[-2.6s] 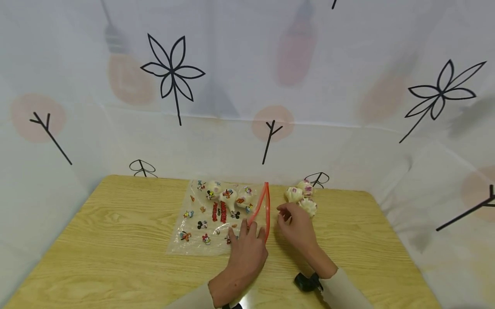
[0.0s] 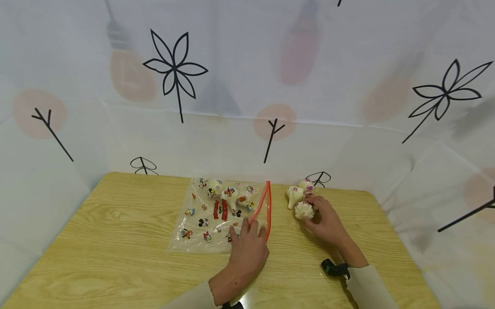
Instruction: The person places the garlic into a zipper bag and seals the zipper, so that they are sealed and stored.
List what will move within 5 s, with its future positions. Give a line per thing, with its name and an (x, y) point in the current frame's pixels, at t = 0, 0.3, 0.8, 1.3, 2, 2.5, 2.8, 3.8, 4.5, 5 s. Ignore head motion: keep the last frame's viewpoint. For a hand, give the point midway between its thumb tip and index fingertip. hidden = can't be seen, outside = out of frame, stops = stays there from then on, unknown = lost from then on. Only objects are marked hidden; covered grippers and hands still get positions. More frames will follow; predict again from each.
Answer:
white garlic bulb: (304, 210) (303, 213) (296, 215) (286, 217) (268, 210) (261, 203) (252, 202) (246, 199) stops
right hand: (311, 210) (309, 212) (302, 216) (292, 218) (274, 210) (273, 203) (269, 204) (265, 205) (269, 204) (285, 197)

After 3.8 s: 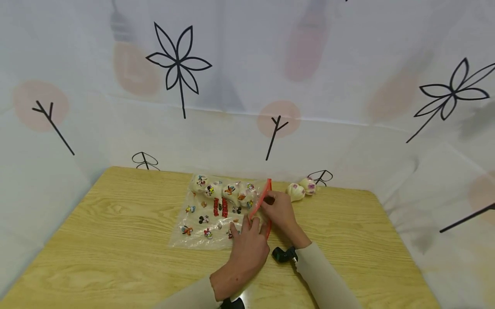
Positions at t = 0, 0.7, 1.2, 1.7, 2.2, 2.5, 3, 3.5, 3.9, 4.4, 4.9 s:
white garlic bulb: (309, 186) (309, 186) (309, 186) (306, 185) (307, 185) (308, 186) (315, 188) (319, 189) (315, 186) (288, 191) (282, 196)
right hand: (266, 203) (270, 202) (286, 195) (312, 184) (317, 186) (316, 186) (323, 189) (328, 189) (324, 185) (295, 193) (289, 198)

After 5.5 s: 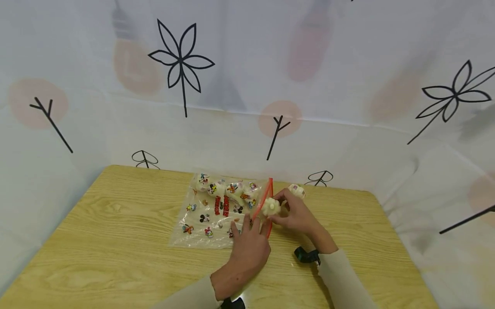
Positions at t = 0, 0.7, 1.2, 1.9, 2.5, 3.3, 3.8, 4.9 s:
white garlic bulb: (271, 207) (263, 207) (260, 206) (259, 206) (255, 207) (248, 208) (239, 210) (231, 205)
right hand: (278, 211) (273, 211) (269, 209) (269, 208) (267, 201) (265, 209) (259, 212) (256, 209)

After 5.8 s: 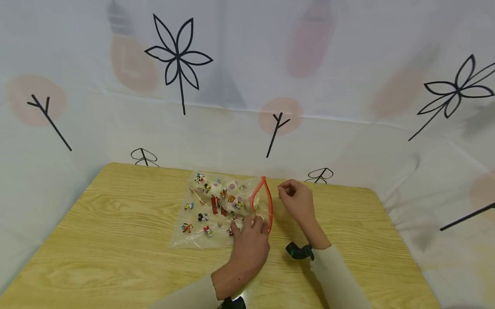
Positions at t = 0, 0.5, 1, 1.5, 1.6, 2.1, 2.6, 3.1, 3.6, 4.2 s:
white garlic bulb: (295, 190) (294, 190) (295, 190) (296, 190) (297, 191) (292, 195) (286, 197) (281, 203) (270, 210) (265, 209)
right hand: (286, 189) (307, 184) (303, 189) (304, 192) (305, 192) (299, 195) (292, 198) (286, 206) (276, 212) (275, 212)

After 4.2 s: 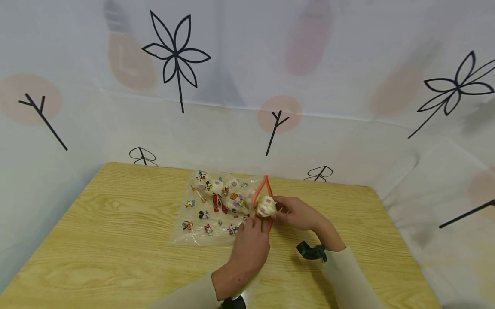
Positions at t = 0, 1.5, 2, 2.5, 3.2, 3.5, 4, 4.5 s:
white garlic bulb: (266, 207) (244, 207) (240, 205) stops
right hand: (276, 210) (261, 209) (264, 212) (259, 211) (268, 213) (276, 216) (277, 219) (283, 220)

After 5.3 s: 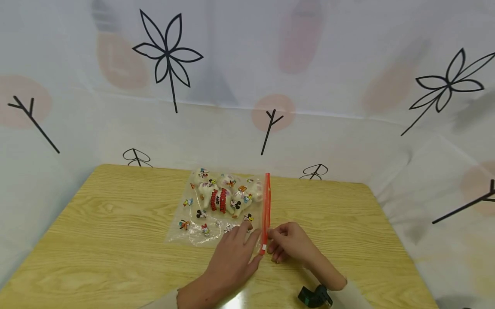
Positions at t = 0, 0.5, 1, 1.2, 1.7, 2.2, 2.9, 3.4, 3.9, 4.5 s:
left hand: (268, 245) (272, 265) (280, 277) (281, 272) (275, 260) stops
right hand: (274, 239) (274, 245) (273, 242) (273, 239) (272, 246) (272, 253) (274, 248) (275, 231) (275, 221) (275, 208)

